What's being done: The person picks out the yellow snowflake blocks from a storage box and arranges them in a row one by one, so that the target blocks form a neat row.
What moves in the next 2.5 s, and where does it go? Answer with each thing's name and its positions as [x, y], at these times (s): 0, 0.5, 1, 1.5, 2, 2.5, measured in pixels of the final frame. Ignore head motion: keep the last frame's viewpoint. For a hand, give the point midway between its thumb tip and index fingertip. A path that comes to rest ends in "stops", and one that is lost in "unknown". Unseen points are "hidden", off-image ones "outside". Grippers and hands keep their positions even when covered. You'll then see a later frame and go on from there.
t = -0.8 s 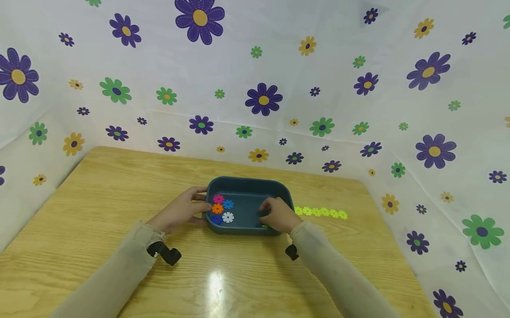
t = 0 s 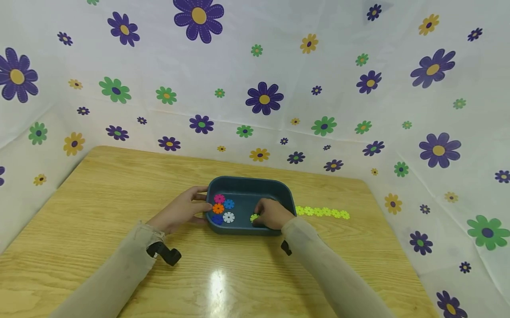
yellow snowflake block: [255, 218] [253, 219] [253, 210] [295, 196] [360, 213] [356, 216]
right hand: [257, 217] [255, 215] [256, 205] [298, 193] [359, 208] [358, 212]

